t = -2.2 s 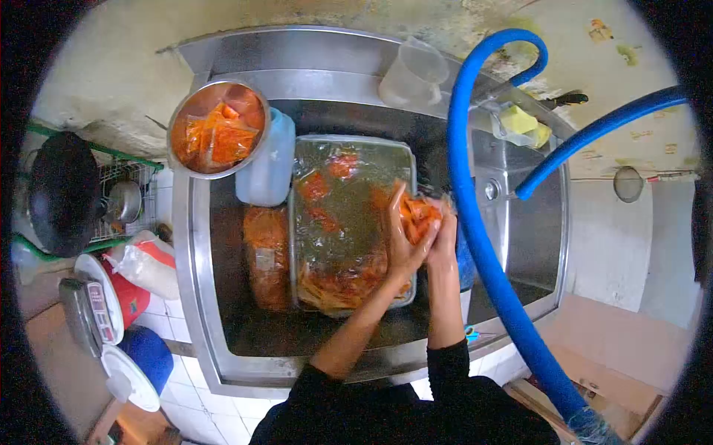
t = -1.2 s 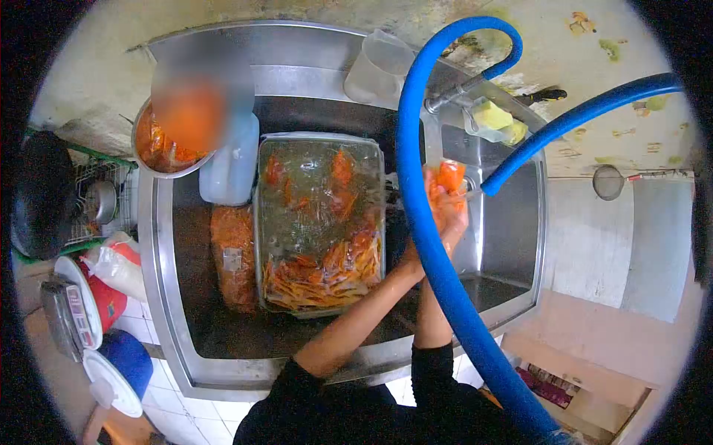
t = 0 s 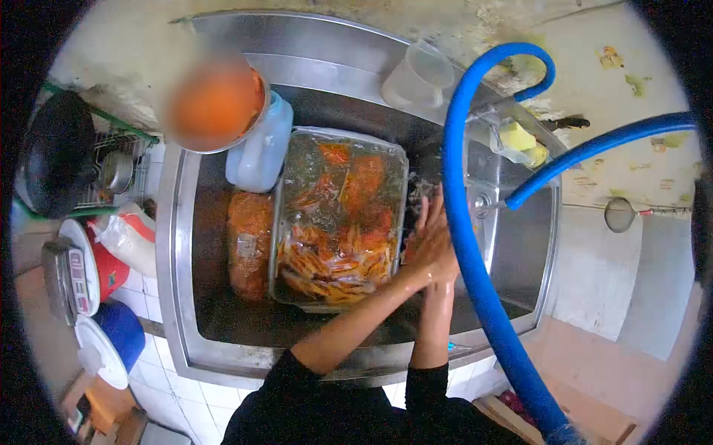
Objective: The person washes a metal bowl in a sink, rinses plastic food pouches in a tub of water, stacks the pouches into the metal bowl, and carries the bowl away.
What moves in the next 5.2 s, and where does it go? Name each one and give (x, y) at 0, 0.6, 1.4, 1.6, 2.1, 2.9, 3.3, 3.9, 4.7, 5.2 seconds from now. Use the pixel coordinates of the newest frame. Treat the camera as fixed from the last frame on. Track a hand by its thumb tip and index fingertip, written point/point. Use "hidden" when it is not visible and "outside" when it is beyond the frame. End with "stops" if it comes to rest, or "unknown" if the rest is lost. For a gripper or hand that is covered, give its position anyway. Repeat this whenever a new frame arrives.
bunch of orange food pouches: (416, 234) (383, 246) (210, 92) (219, 105) stops
bunch of orange food pouches: hidden hidden hidden hidden (320, 244) (424, 220) (453, 209) (456, 204) (420, 219) (468, 219)
left hand: (471, 235)/(462, 196) (313, 231)/(311, 221) (204, 140)/(179, 137) (206, 147)/(187, 140) (284, 236)/(317, 231) (418, 196)/(411, 177) (460, 208)/(447, 190) (441, 202)/(442, 201) (400, 200)/(413, 194) (466, 217)/(456, 191)
right hand: (445, 218)/(448, 204) (372, 226)/(378, 220) (176, 125)/(192, 94) (297, 103)/(300, 105) (299, 235)/(303, 207) (433, 211)/(433, 196) (444, 207)/(443, 192) (455, 199)/(447, 191) (418, 220)/(419, 206) (444, 218)/(445, 207)

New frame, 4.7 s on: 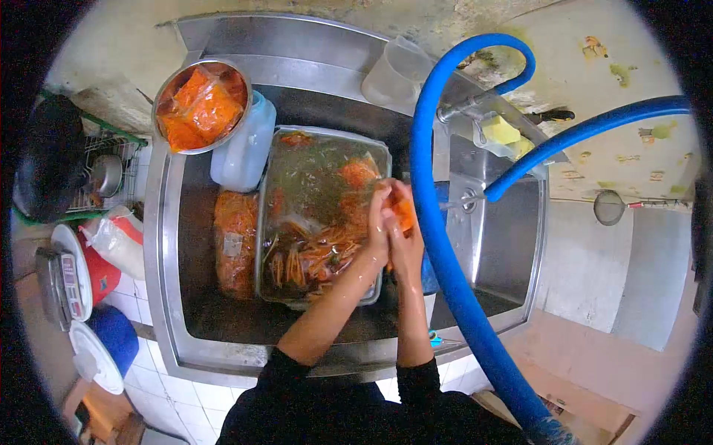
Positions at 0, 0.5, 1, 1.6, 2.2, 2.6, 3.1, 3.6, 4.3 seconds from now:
bunch of orange food pouches: (403, 214) (450, 212) (435, 222) (359, 218) (197, 98) (223, 101) (213, 97) (204, 104) (204, 104)
bunch of orange food pouches: hidden hidden hidden hidden hidden hidden (319, 151) (366, 188) hidden
left hand: (381, 195)/(395, 189) (445, 209)/(435, 184) (384, 162)/(408, 163) (249, 225)/(264, 228) (151, 126)/(136, 111) (192, 96)/(186, 72) (192, 105)/(181, 89) (328, 198)/(323, 191) (440, 177)/(438, 187)
right hand: (397, 213)/(398, 200) (423, 210)/(424, 199) (419, 217)/(421, 202) (351, 227)/(358, 214) (174, 125)/(166, 74) (251, 111)/(264, 83) (305, 142)/(344, 144) (375, 181)/(371, 172) (442, 197)/(431, 186)

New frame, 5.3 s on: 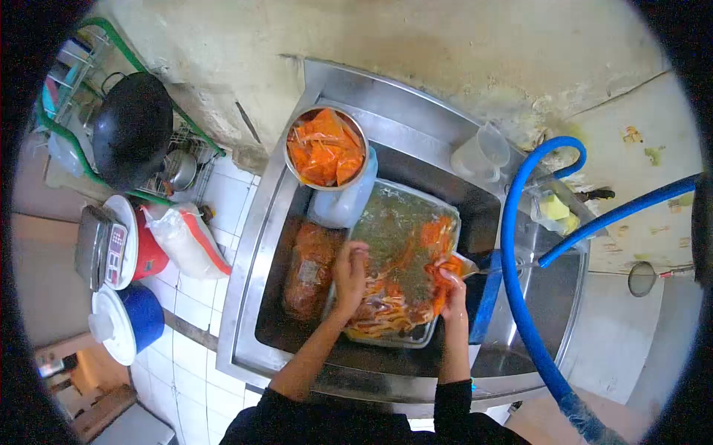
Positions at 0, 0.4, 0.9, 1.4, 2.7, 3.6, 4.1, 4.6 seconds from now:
round metal bowl: (326, 148) (327, 149) (334, 171) (432, 320) (470, 385) stops
bunch of orange food pouches: (448, 276) (394, 170) (321, 156) (430, 312) (476, 388) stops
bunch of orange food pouches: hidden hidden hidden hidden hidden (420, 277) (497, 259) (516, 276)
left hand: (363, 249)/(366, 247) (329, 182)/(305, 167) (325, 206)/(318, 180) (413, 354)/(421, 339) (405, 368)/(404, 352) (379, 303)/(381, 296) (505, 288)/(513, 264) (527, 247)/(500, 254)
right hand: (441, 272)/(440, 258) (375, 177)/(392, 148) (295, 178)/(313, 151) (410, 327)/(435, 300) (466, 404)/(470, 391) (427, 274)/(437, 270) (509, 252)/(504, 241) (523, 264)/(516, 257)

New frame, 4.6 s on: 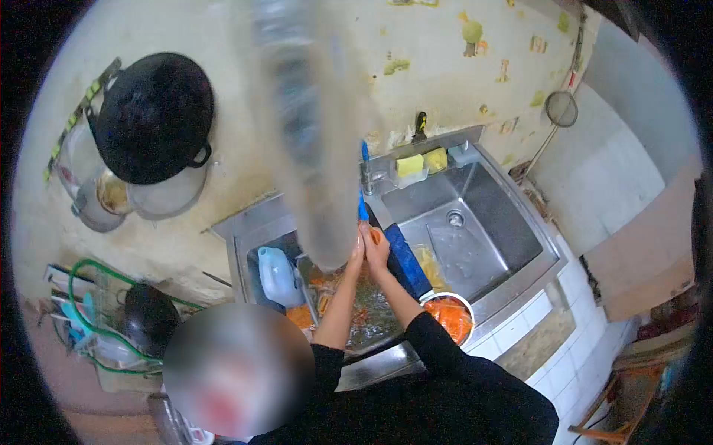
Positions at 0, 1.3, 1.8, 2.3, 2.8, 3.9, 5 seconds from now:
bunch of orange food pouches: (374, 236) (359, 229) (361, 227) (363, 237) (372, 228) (446, 313) (445, 311)
left hand: (355, 218)/(359, 234) (373, 221)/(364, 212) (339, 230)/(347, 229) (341, 219)/(349, 221) (362, 210)/(374, 206) (456, 328)/(448, 296) (443, 317)/(442, 296)
right hand: (363, 228)/(364, 227) (366, 223)/(360, 218) (356, 223)/(363, 218) (355, 230)/(359, 223) (367, 225)/(369, 212) (441, 322)/(445, 304) (450, 302)/(455, 296)

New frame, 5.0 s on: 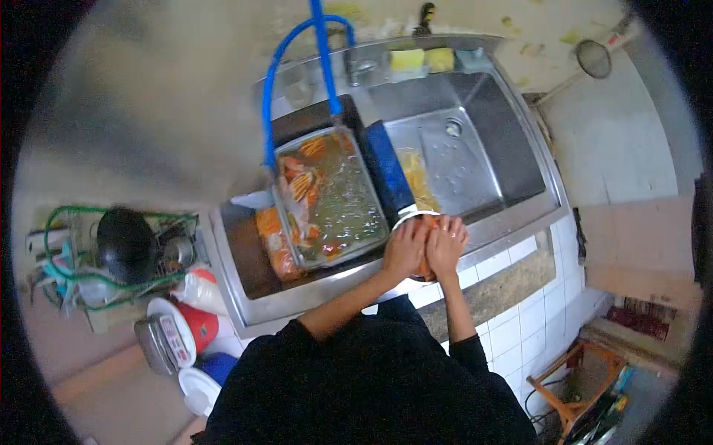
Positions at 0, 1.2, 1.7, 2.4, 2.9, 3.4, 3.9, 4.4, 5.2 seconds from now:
clear plastic measuring jug: (294, 85) (294, 85) (294, 85) (294, 85) (308, 129) (354, 162) (340, 153) (363, 145) (344, 181)
bunch of orange food pouches: (427, 236) (412, 241) stops
left hand: (423, 242)/(425, 217) (279, 236)/(286, 238) (280, 206)/(278, 202) (280, 162)/(295, 162) (295, 145)/(269, 127) (361, 159)/(361, 144) (320, 139)/(349, 139) (358, 161)/(335, 137) (304, 198)/(320, 203)
right hand: (434, 227)/(441, 220) (298, 206)/(326, 200) (286, 162)/(292, 143) (302, 135)/(308, 124) (314, 130)/(321, 137) (353, 128)/(361, 130) (323, 114)/(340, 131) (370, 87)/(378, 116) (328, 148)/(337, 155)

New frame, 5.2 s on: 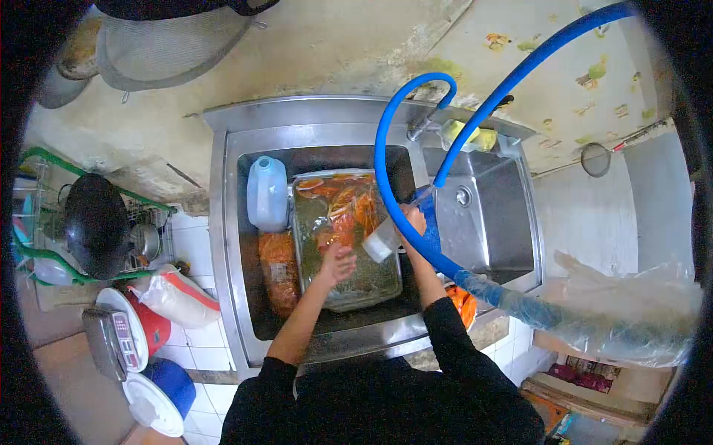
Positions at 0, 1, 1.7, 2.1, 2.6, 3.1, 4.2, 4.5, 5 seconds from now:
clear plastic measuring jug: (388, 236) (364, 248) (294, 117) (292, 124) stops
bunch of orange food pouches: hidden hidden hidden hidden (349, 241) (402, 212) (410, 207) (411, 204) (409, 201)
left hand: (339, 241)/(348, 248) (315, 256)/(327, 255) (296, 258)/(308, 259) (321, 252)/(330, 255) (342, 233)/(341, 236) (405, 213)/(391, 188) (421, 199)/(417, 194) (406, 188)/(411, 199) (420, 191)/(420, 182)
right hand: (393, 204)/(397, 212) (367, 219)/(359, 224) (278, 124)/(282, 114) (346, 198)/(359, 187) (344, 233)/(346, 233) (412, 203)/(409, 200) (417, 193)/(404, 191) (422, 194)/(407, 194) (416, 190)/(413, 184)

